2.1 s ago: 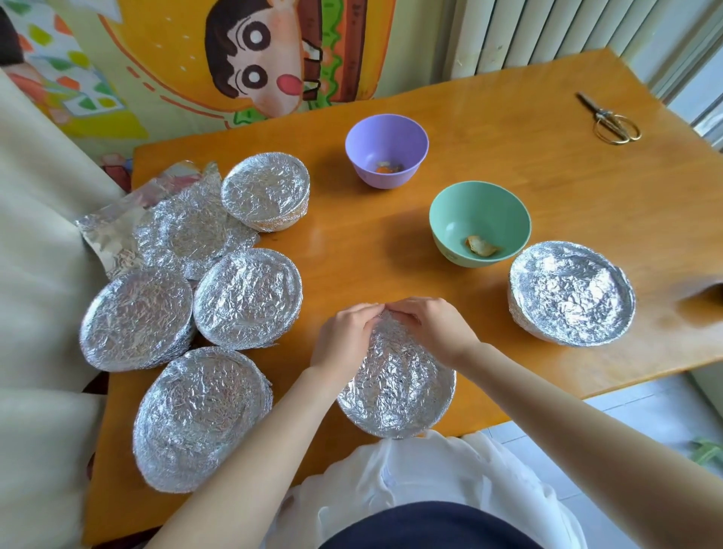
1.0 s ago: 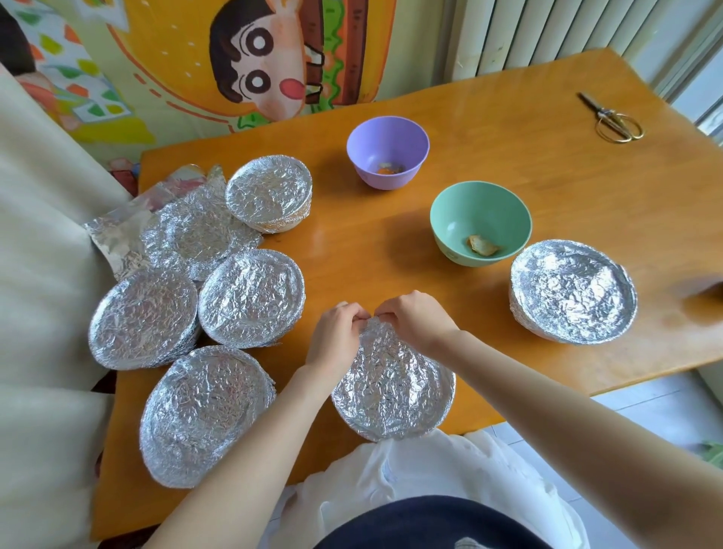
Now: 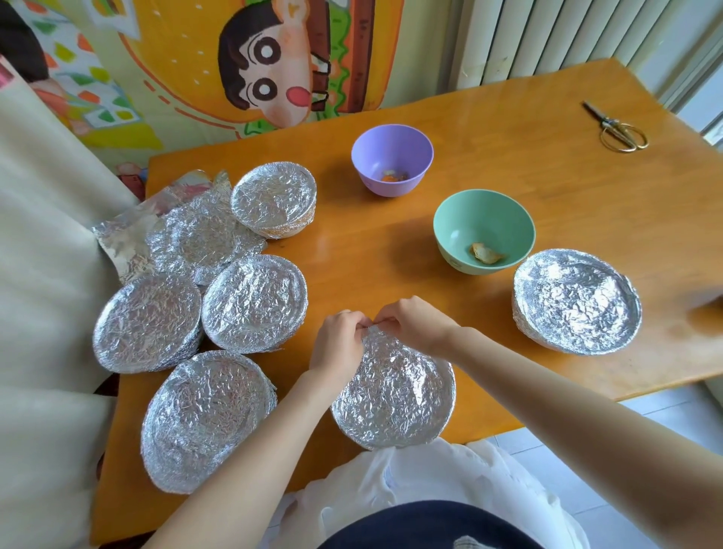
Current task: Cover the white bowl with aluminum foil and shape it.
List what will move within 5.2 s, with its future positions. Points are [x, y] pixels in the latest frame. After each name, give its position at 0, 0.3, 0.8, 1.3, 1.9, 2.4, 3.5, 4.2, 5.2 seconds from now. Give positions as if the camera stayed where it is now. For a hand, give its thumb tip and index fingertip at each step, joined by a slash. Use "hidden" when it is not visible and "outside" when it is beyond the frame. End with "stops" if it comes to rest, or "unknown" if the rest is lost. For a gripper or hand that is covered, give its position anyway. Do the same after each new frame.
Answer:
foil-covered bowl: [393, 386] [393, 387] [384, 387] [383, 389] [376, 387] [377, 390] [379, 383] [384, 392] [385, 389]
left hand: [358, 324]/[369, 321] [357, 326]/[367, 324] [364, 322]/[374, 315] [361, 324]/[373, 321] [342, 330]/[365, 315] [344, 330]/[359, 318] [355, 318]/[363, 311] [359, 328]/[359, 321] [350, 326]/[358, 320]
right hand: [386, 318]/[377, 326] [385, 318]/[375, 323] [397, 321]/[389, 327] [388, 319]/[377, 322] [405, 327]/[391, 330] [385, 322]/[375, 329] [383, 312]/[370, 312] [378, 324]/[369, 334] [373, 320]/[369, 325]

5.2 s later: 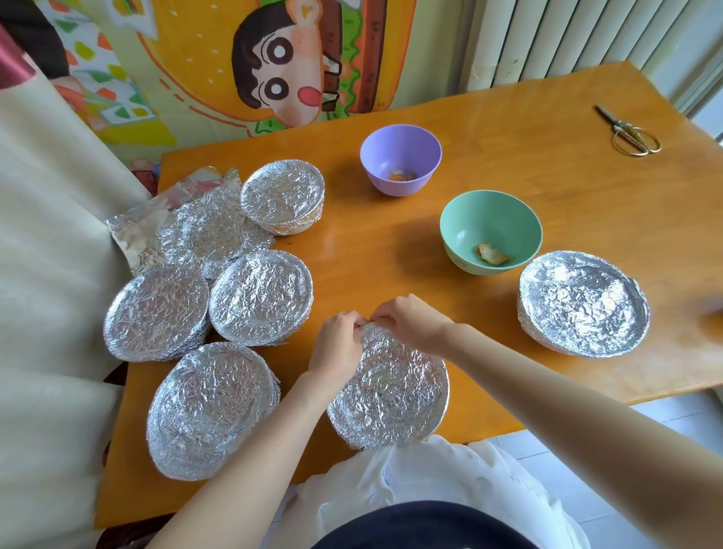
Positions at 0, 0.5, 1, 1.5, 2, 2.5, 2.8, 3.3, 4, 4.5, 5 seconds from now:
foil-covered bowl: [387, 386] [383, 383] [384, 375] [380, 373] [393, 359] [400, 383] [399, 383] [397, 359] [404, 384] stops
left hand: [354, 323]/[362, 317] [343, 331]/[354, 322] [338, 327]/[345, 306] [340, 319]/[350, 302] [344, 314]/[349, 299] [356, 333]/[361, 304] [354, 332]/[364, 311] [348, 312]/[352, 299] [367, 324]/[372, 324] [364, 327]/[369, 329] [366, 331]/[371, 320]
right hand: [377, 317]/[373, 322] [386, 319]/[382, 327] [382, 304]/[373, 299] [383, 307]/[366, 307] [379, 295]/[369, 296] [383, 316]/[376, 320] [384, 316]/[380, 318] [386, 294]/[381, 296] [382, 318]/[386, 334] [402, 317]/[397, 326] [389, 317]/[378, 323]

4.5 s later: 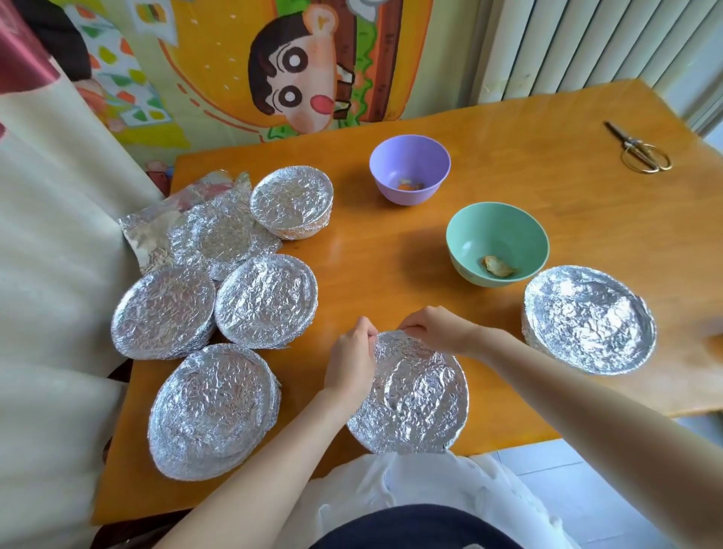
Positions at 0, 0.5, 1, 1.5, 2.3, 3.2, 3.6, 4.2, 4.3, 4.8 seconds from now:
foil-covered bowl: [407, 394] [406, 392] [412, 387] [413, 390] [402, 390] [390, 386] [388, 392] [392, 393] [394, 396] [397, 382]
left hand: [367, 334]/[372, 337] [369, 338]/[374, 327] [370, 334]/[376, 322] [364, 341]/[373, 327] [360, 332]/[372, 317] [340, 343]/[352, 322] [362, 330]/[368, 331] [361, 330]/[369, 323] [364, 335]/[372, 326] [349, 330]/[354, 323]
right hand: [406, 326]/[401, 335] [392, 325]/[381, 331] [401, 322]/[390, 314] [394, 323]/[385, 323] [390, 322]/[398, 342] [389, 317]/[379, 317] [394, 324]/[375, 322] [383, 320]/[390, 338] [383, 322]/[384, 340] [403, 311]/[393, 319]

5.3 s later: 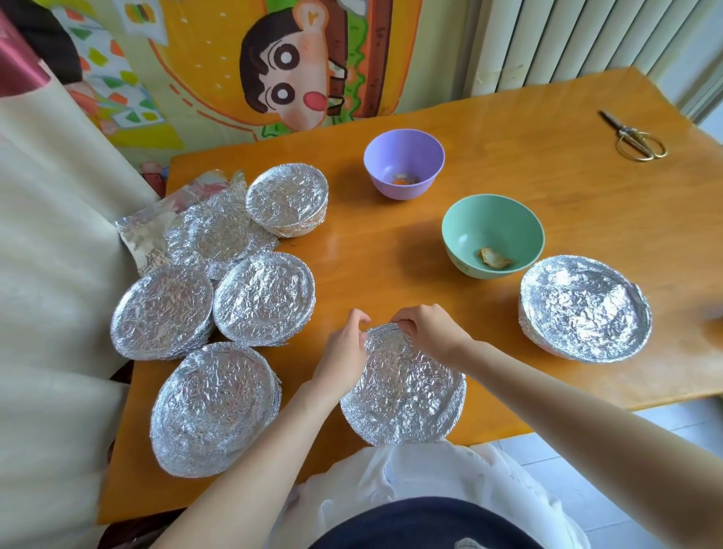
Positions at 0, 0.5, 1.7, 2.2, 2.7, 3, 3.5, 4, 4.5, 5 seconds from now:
foil-covered bowl: [403, 384] [403, 383] [410, 388] [399, 377] [397, 380] [399, 382] [397, 383] [387, 368] [399, 379] [402, 385]
left hand: [361, 332]/[368, 321] [371, 328]/[372, 333] [381, 330]/[382, 331] [353, 326]/[358, 331] [368, 316]/[377, 312] [370, 320]/[380, 314] [364, 324]/[374, 320] [342, 324]/[349, 307] [365, 325]/[371, 316] [366, 328]/[373, 320]
right hand: [404, 316]/[391, 319] [408, 316]/[396, 323] [390, 302]/[398, 344] [406, 316]/[416, 332] [389, 304]/[410, 332] [383, 290]/[395, 328] [380, 281]/[387, 331] [395, 290]/[397, 317] [406, 314]/[396, 320] [397, 320]/[388, 325]

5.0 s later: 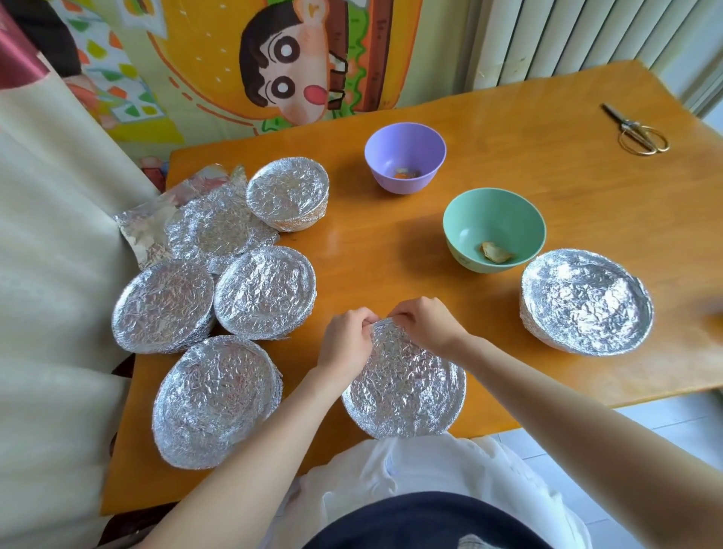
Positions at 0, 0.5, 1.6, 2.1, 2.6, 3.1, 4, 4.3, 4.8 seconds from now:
foil-covered bowl: [403, 378] [403, 381] [400, 374] [381, 370] [382, 376] [384, 378] [383, 380] [388, 384] [389, 384]
left hand: [367, 322]/[374, 314] [364, 328]/[374, 320] [358, 321]/[366, 312] [365, 309]/[372, 295] [375, 310]/[384, 312] [371, 314]/[380, 308] [355, 320]/[371, 311] [364, 323]/[375, 319] [361, 322]/[373, 323]
right hand: [398, 314]/[389, 319] [386, 308]/[386, 323] [394, 274]/[384, 315] [403, 306]/[396, 309] [398, 312]/[404, 317] [406, 315]/[412, 326] [382, 304]/[385, 323] [382, 289]/[374, 330] [392, 284]/[371, 339]

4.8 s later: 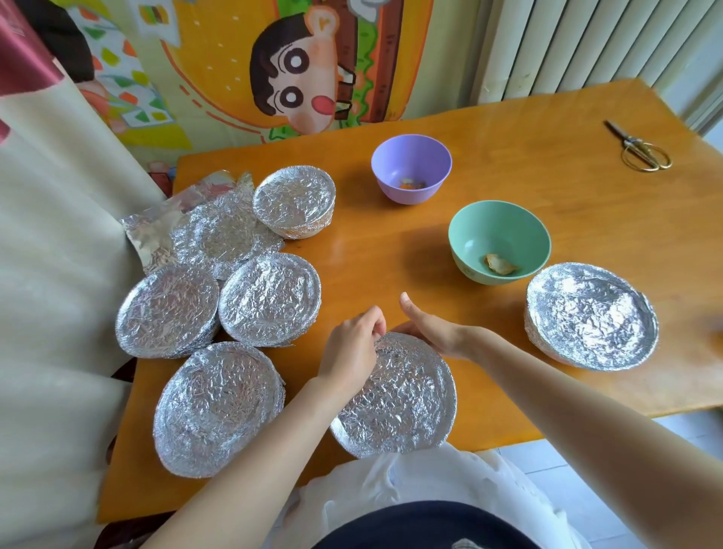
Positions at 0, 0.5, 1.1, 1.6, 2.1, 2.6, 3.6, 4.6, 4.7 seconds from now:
foil-covered bowl: [393, 394] [379, 387] [392, 372] [404, 385] stops
left hand: [365, 331]/[378, 332] [364, 323]/[372, 316] [351, 320]/[358, 321] [371, 328]/[372, 320] [372, 330]/[373, 321] [377, 323]/[381, 336] [376, 327]/[382, 326] [397, 323]/[393, 329] [396, 322]/[389, 331]
right hand: [398, 293]/[375, 348] [396, 316]/[387, 325] [410, 310]/[403, 315] [397, 321]/[390, 314] [393, 312]/[403, 322] [399, 312]/[398, 324] [401, 325]/[395, 322] [401, 320]/[396, 321] [404, 319]/[400, 324]

